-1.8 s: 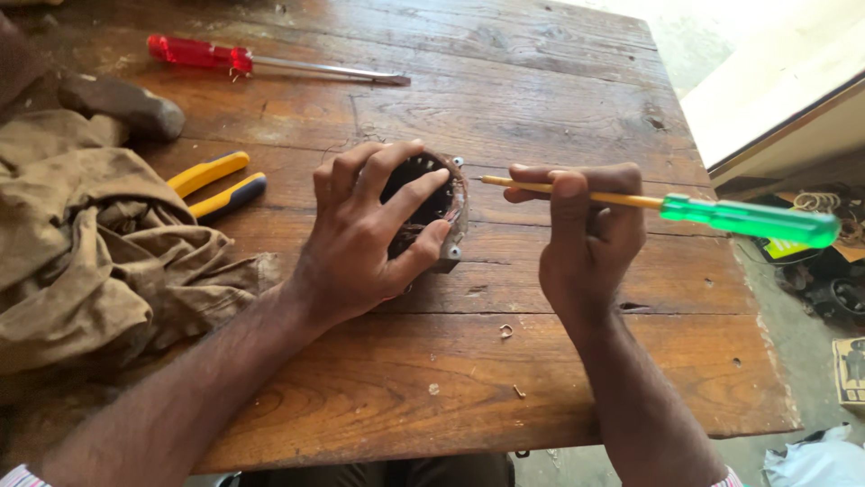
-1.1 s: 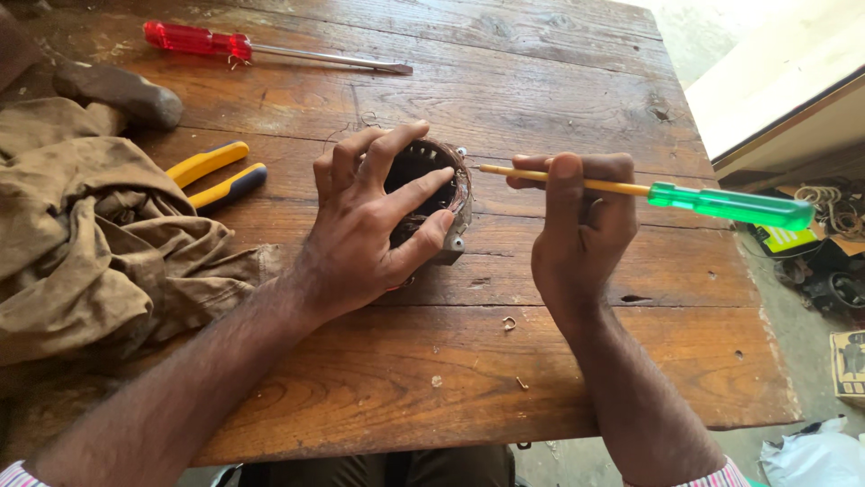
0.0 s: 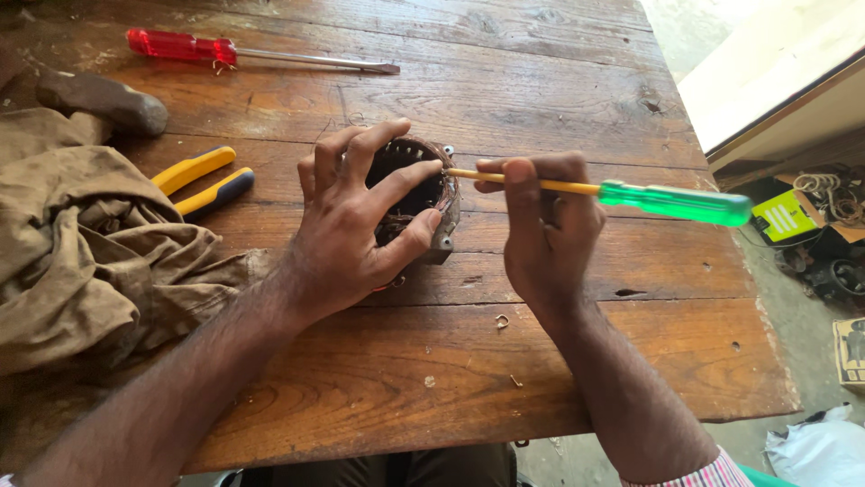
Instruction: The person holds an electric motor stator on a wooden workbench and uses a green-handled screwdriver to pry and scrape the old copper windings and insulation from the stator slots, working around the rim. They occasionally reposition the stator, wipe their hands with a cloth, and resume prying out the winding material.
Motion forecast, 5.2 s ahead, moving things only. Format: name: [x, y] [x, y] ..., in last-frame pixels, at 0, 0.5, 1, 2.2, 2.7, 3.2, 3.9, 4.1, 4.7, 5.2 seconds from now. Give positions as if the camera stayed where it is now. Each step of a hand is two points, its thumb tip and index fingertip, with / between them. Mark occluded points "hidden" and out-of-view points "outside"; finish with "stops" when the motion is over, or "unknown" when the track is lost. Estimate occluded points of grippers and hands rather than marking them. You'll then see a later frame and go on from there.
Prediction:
green-handled screwdriver: [599, 191] [630, 197] [621, 190] [616, 189] [529, 272] [622, 207] [601, 224] [608, 226] [657, 232] [610, 241]
left hand: [433, 224]/[428, 170] [431, 226]/[424, 173] [434, 226]/[429, 176] [433, 222]/[433, 178] [436, 220]/[432, 172] [428, 213]/[423, 168] [413, 221]/[403, 209] [419, 230]/[413, 198] [419, 228]/[419, 195] [430, 219]/[429, 192]
right hand: [516, 167]/[518, 173] [543, 168]/[544, 170] [537, 166]/[536, 172] [524, 175]/[527, 174] [448, 227]/[461, 208] [541, 177]/[539, 166] [494, 219]/[527, 196] [500, 222]/[532, 197] [542, 220]/[571, 199] [508, 224]/[536, 206]

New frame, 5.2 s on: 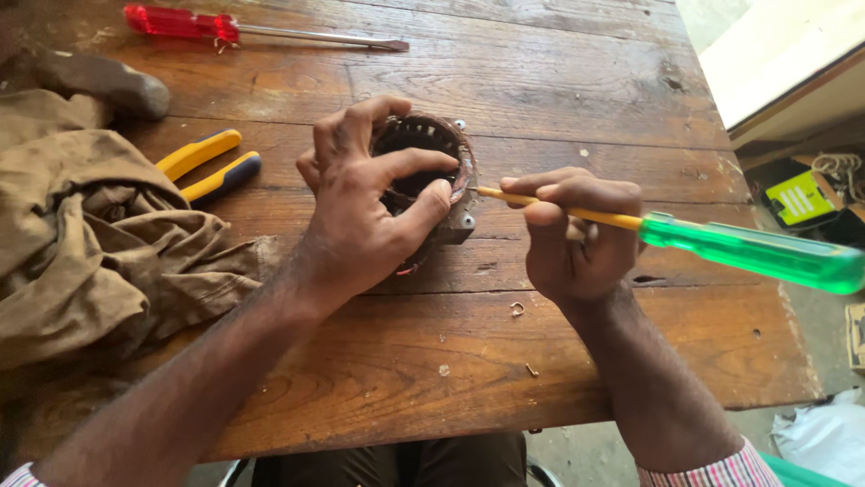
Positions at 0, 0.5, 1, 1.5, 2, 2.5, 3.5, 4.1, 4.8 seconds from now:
green-handled screwdriver: [643, 226] [620, 206] [630, 212] [650, 211] [651, 207] [630, 177] [603, 243] [648, 257] [637, 242]
left hand: [448, 203]/[446, 174] [447, 183]/[432, 181] [448, 177]/[433, 178] [448, 181]/[433, 178] [448, 181]/[433, 179] [448, 181]/[435, 178] [450, 188]/[434, 181] [399, 144]/[402, 136] [379, 148]/[389, 121]
right hand: [534, 208]/[563, 188] [516, 196]/[536, 182] [530, 197]/[549, 184] [547, 200]/[565, 184] [545, 198]/[561, 182] [532, 173]/[535, 175] [517, 202]/[530, 195] [545, 225]/[557, 196] [525, 227]/[545, 200]

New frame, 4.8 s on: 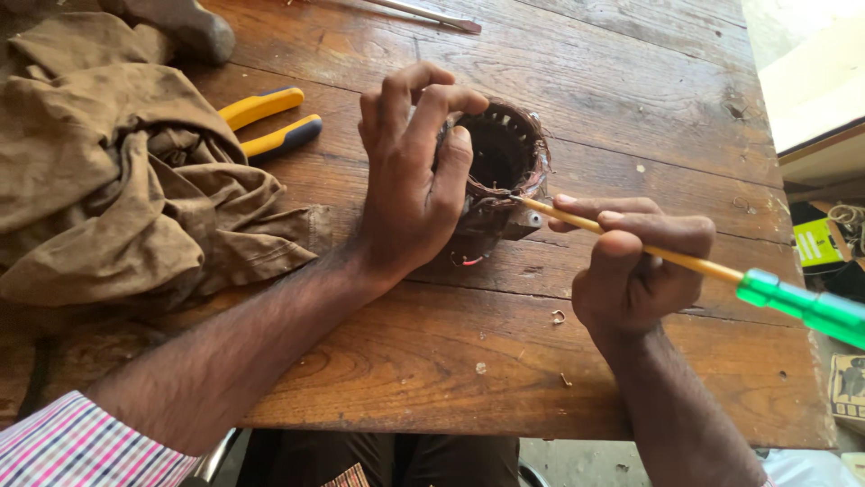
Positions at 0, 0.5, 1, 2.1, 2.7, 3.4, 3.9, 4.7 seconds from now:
green-handled screwdriver: [737, 279] [600, 384] [736, 276] [638, 178] [633, 179] [635, 180] stops
left hand: [461, 137]/[476, 110] [458, 140]/[484, 117] [438, 105]/[445, 84] [513, 228]/[511, 224] [489, 225]/[448, 195] [481, 198]/[471, 185] [478, 193]/[505, 191] [487, 158]/[487, 154]
right hand: [616, 245]/[631, 218] [521, 297]/[557, 270] [626, 232]/[630, 217] [643, 168]/[638, 140] [635, 164]/[625, 137] [636, 164]/[634, 132] [638, 162]/[640, 129] [640, 157]/[648, 128]

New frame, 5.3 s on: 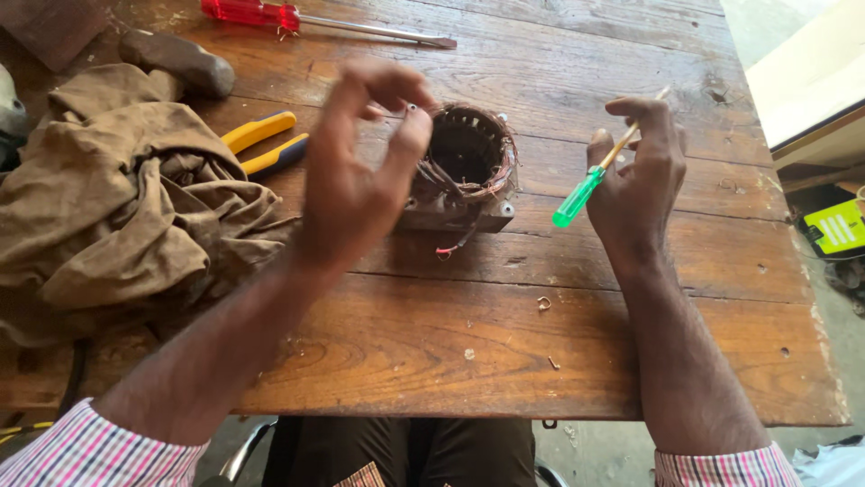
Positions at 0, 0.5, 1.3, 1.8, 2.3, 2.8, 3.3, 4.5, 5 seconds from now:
green-handled screwdriver: [605, 162] [619, 152] [627, 161] stops
brown cloth rag: [135, 206] [135, 206] [32, 297] [484, 450] [544, 482] [266, 447] outside [574, 336] outside
left hand: [422, 127]/[419, 105] [313, 25]/outside outside/[2, 287] outside outside/[558, 433] [260, 444]/[333, 328] outside [688, 400]/[670, 299] outside
right hand: [605, 135]/[614, 109] [608, 163]/[640, 141] [749, 221]/[771, 179] [531, 428]/[559, 394] outside/[577, 413] outside/[403, 460] outside/[525, 376] outside outside

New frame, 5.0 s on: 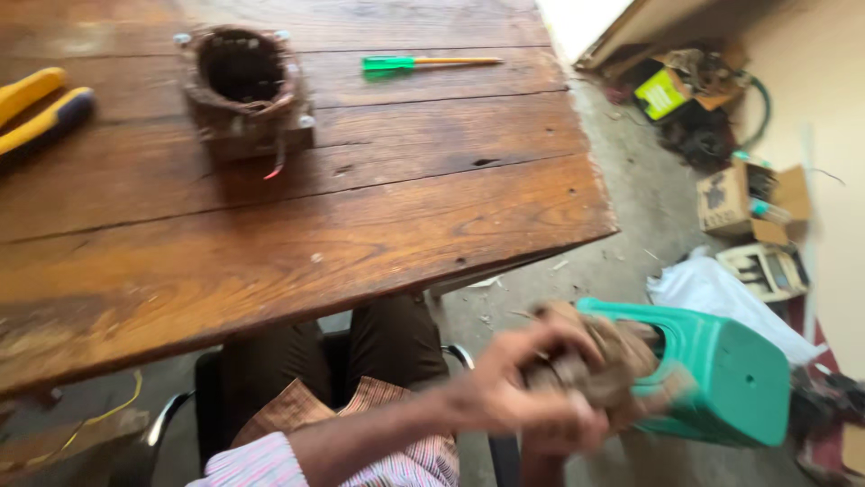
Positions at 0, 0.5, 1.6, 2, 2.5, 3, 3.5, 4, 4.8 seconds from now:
brown cloth rag: [588, 368] [432, 260] outside [513, 16] [647, 287] [653, 289] [667, 293] [285, 326] outside
left hand: [576, 406]/[586, 359] [391, 339]/[409, 280] [187, 280]/[156, 265] [190, 279]/[161, 265] [183, 259]/[144, 243] [180, 257]/[135, 230] [338, 301]/[344, 238] [275, 320]/[300, 271] [0, 301]/outside
right hand: [579, 369]/[624, 349] [432, 260]/[452, 234] outside outside [672, 289]/[686, 291] [641, 340]/[654, 340] [659, 288]/[632, 233] [380, 305]/[369, 233] [314, 320]/[297, 183]

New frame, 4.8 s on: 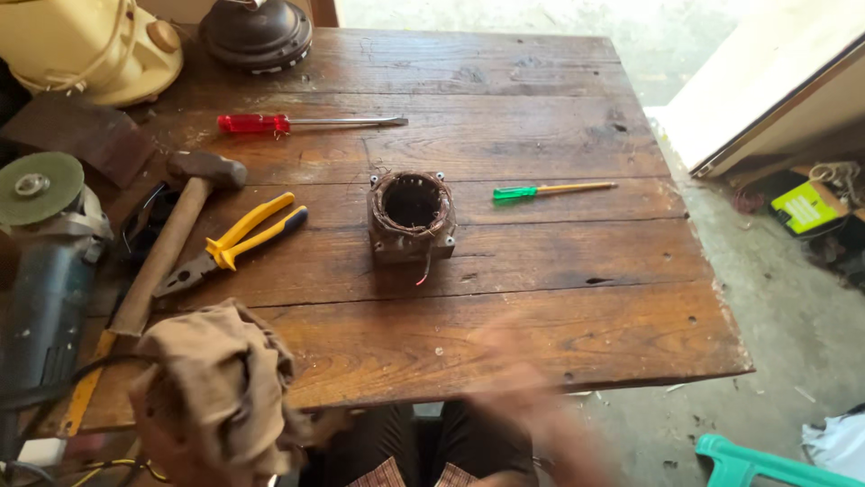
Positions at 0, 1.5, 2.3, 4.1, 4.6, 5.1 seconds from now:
green-handled screwdriver: [549, 189] [549, 189] [549, 189] [549, 189] [549, 189] [549, 127]
brown cloth rag: [216, 392] [261, 359] [261, 353] [185, 396] [191, 298] [191, 298]
left hand: [247, 373]/[222, 344] [259, 354]/[214, 342] [260, 345]/[222, 339] [210, 379]/[179, 356] [371, 250]/[352, 209] [384, 179]/[380, 176]
right hand: [453, 435]/[454, 317] [741, 169]/[699, 189] [671, 172]/[712, 150] outside/[321, 466] [544, 196]/[537, 178] [544, 128]/[540, 115]

